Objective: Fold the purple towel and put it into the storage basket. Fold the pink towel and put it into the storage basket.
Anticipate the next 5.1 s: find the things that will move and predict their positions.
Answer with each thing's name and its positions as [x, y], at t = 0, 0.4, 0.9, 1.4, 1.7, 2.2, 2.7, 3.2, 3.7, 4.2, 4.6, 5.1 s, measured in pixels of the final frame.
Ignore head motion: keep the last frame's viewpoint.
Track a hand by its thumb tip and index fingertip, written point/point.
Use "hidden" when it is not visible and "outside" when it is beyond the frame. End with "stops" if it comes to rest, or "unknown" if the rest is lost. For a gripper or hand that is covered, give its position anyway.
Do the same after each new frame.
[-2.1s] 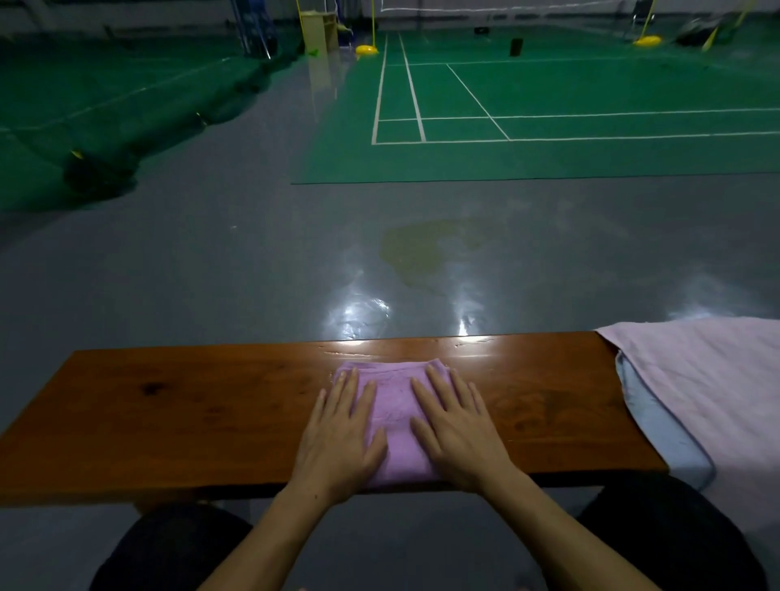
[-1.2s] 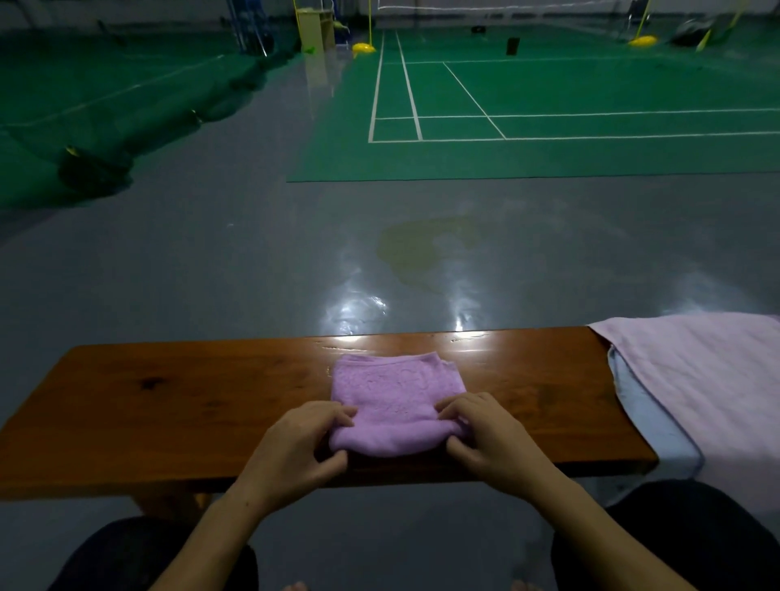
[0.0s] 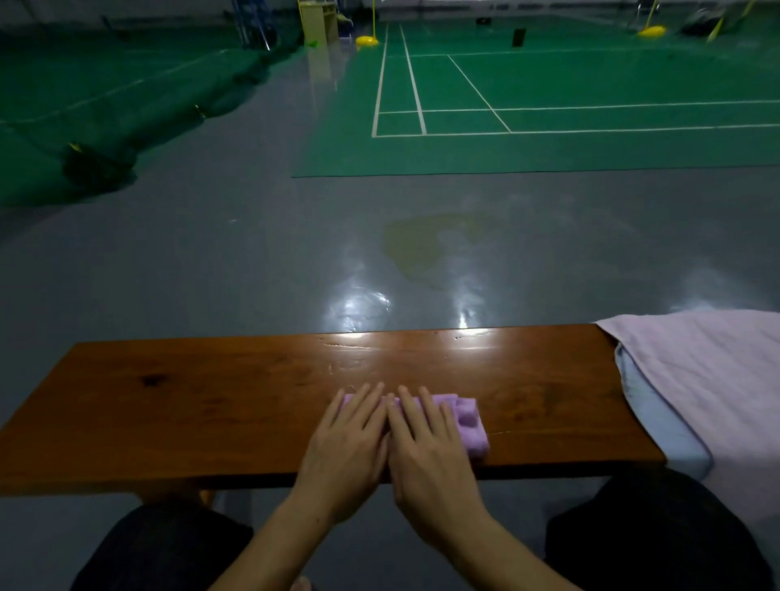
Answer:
purple towel: [408, 422] [408, 422] [379, 435] [372, 439] [327, 422] outside outside outside outside outside outside hidden
left hand: [388, 431]/[390, 398] [372, 416]/[365, 389] [341, 395]/[314, 393] [355, 392]/[336, 386] [319, 377]/[301, 366] outside outside outside outside outside outside [375, 356]/[378, 369]
right hand: [397, 449]/[394, 405] [400, 424]/[411, 382] [417, 433]/[449, 439] [372, 412]/[389, 398] [363, 436]/[359, 407] [98, 503]/[116, 461] outside outside outside outside outside [473, 379]/[483, 385]

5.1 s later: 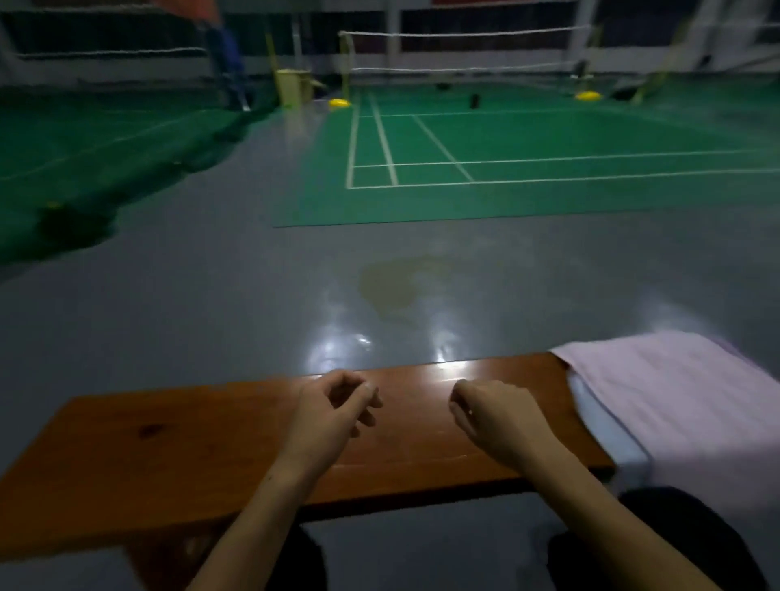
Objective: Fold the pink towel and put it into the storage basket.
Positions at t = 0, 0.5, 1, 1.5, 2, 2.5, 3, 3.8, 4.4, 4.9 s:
pale pink towel: [682, 408] [682, 408] [708, 409] [695, 417] [515, 431] [413, 443] [404, 447] stops
left hand: [369, 386]/[372, 396] [595, 411]/[596, 421] [633, 391]/[628, 402] [583, 360]/[566, 337] [422, 391]/[433, 376] [334, 409]/[332, 396] [321, 425]/[316, 410] [332, 433]/[315, 417] [316, 412]/[301, 411] [321, 439]/[322, 418]
right hand: [451, 403]/[460, 408] [624, 428]/[649, 420] [642, 405]/[653, 417] [610, 379]/[611, 377] [500, 414]/[497, 391] [420, 426]/[434, 386] [428, 427]/[448, 382] [487, 422]/[505, 418] [482, 408]/[486, 413] [487, 410]/[479, 397]

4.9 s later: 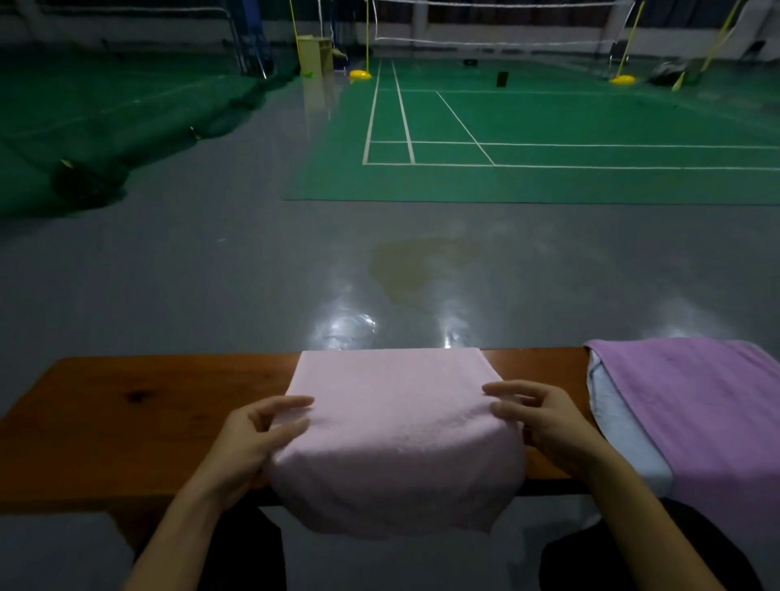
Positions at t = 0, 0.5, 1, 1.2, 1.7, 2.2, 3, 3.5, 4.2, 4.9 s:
pale pink towel: [396, 436] [408, 427] [414, 372] [411, 346] [408, 311] [428, 440] [400, 420] [397, 427] [397, 427] [386, 420]
left hand: [307, 424]/[310, 402] [287, 331]/[279, 307] [273, 236]/[266, 213] [269, 208]/[256, 191] [258, 197]/[257, 208] [231, 195]/[231, 224] [311, 319]/[306, 334] [348, 390]/[346, 372] [360, 428]/[344, 392] [447, 398]/[453, 383]
right hand: [492, 407]/[484, 392] [535, 331]/[539, 305] [561, 235]/[578, 209] [561, 222]/[576, 202] [572, 241]/[565, 243] [647, 245]/[636, 254] [476, 327]/[484, 336] [453, 374]/[452, 348] [480, 428]/[504, 415] [454, 405]/[466, 392]

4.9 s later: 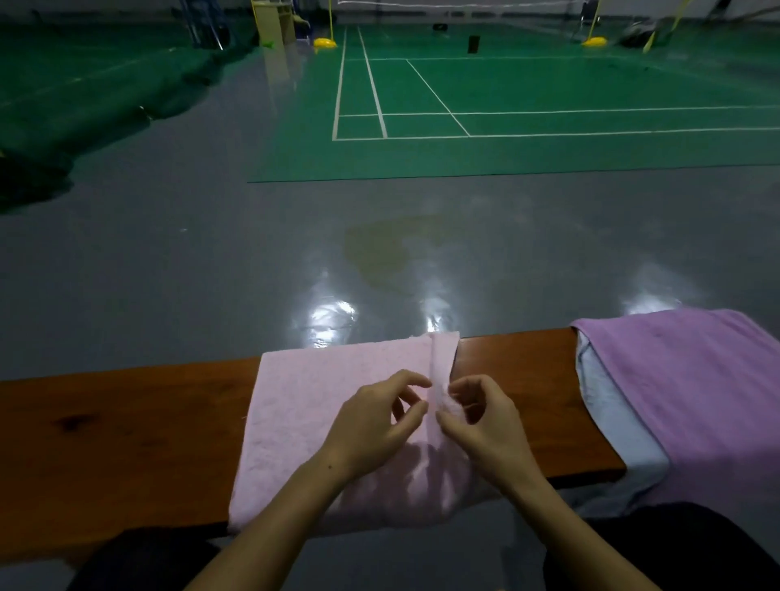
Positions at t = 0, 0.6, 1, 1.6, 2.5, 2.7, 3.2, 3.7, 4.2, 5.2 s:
pale pink towel: [360, 433] [347, 439] [356, 447] [349, 436] [321, 449] [320, 456] hidden [379, 441] [372, 437] [372, 437]
left hand: [427, 402]/[433, 384] [399, 402]/[397, 396] [387, 401]/[387, 397] [342, 392]/[345, 385] [301, 327]/[281, 321] [278, 260]/[254, 248] [240, 258]/[235, 225] [323, 334]/[318, 334] [334, 327]/[327, 312] [363, 426]/[360, 386]
right hand: [435, 408]/[448, 393] [424, 465]/[423, 429] [434, 450]/[433, 443] [403, 387]/[401, 384] [418, 317]/[416, 286] [417, 257]/[421, 253] [455, 281]/[438, 281] [407, 332]/[414, 340] [410, 326]/[419, 317] [370, 449]/[379, 392]

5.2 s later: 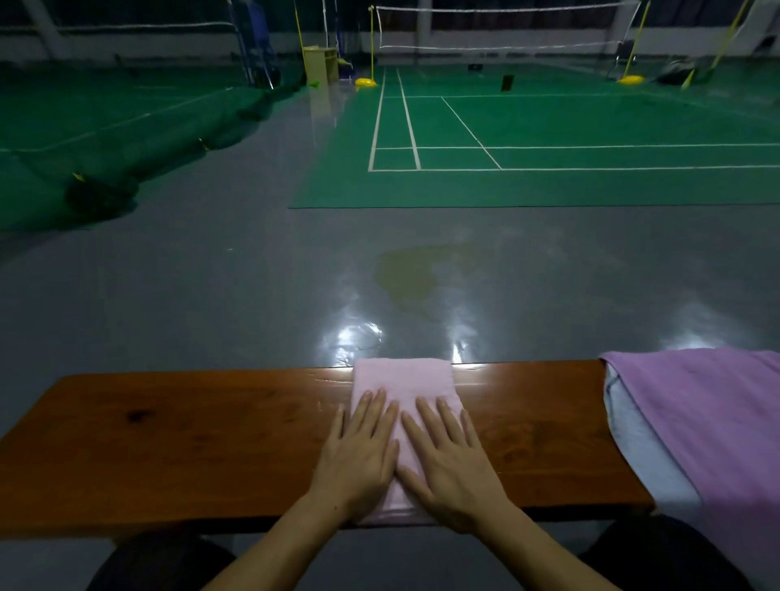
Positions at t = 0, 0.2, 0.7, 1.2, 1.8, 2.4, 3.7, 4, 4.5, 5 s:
pale pink towel: [405, 439] [405, 439] [405, 436] [403, 417] [410, 449] [409, 430] [407, 428] [407, 428] [405, 416] [409, 418]
left hand: [393, 439]/[391, 402] [382, 449]/[372, 423] [369, 505]/[367, 465] [368, 453]/[360, 451] [373, 445]/[373, 439] [363, 378]/[371, 385] [391, 427]/[375, 380] [374, 450]/[370, 411] [362, 464]/[372, 429] [360, 415]/[353, 420]
right hand: [400, 460]/[409, 408] [415, 463]/[428, 409] [440, 496]/[437, 461] [433, 459]/[442, 452] [447, 453]/[449, 462] [432, 412]/[433, 387] [425, 421]/[439, 379] [442, 433]/[440, 404] [438, 461]/[425, 417] [448, 411]/[451, 409]

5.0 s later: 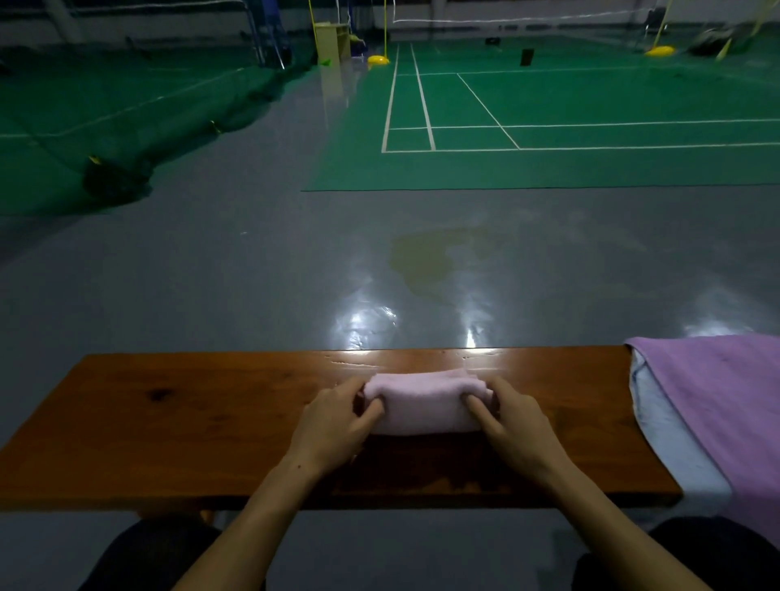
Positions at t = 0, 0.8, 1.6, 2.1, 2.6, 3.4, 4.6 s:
pale pink towel: [427, 402] [430, 419] [404, 459] [399, 410] [289, 393] outside outside
left hand: [378, 398]/[370, 403] [413, 422]/[413, 390] [390, 406]/[357, 405] [375, 371]/[357, 358] [243, 356]/[221, 362] outside outside
right hand: [467, 396]/[470, 394] [422, 434]/[424, 395] [414, 447]/[445, 452] [403, 420]/[408, 405] [318, 416]/[328, 396] outside outside

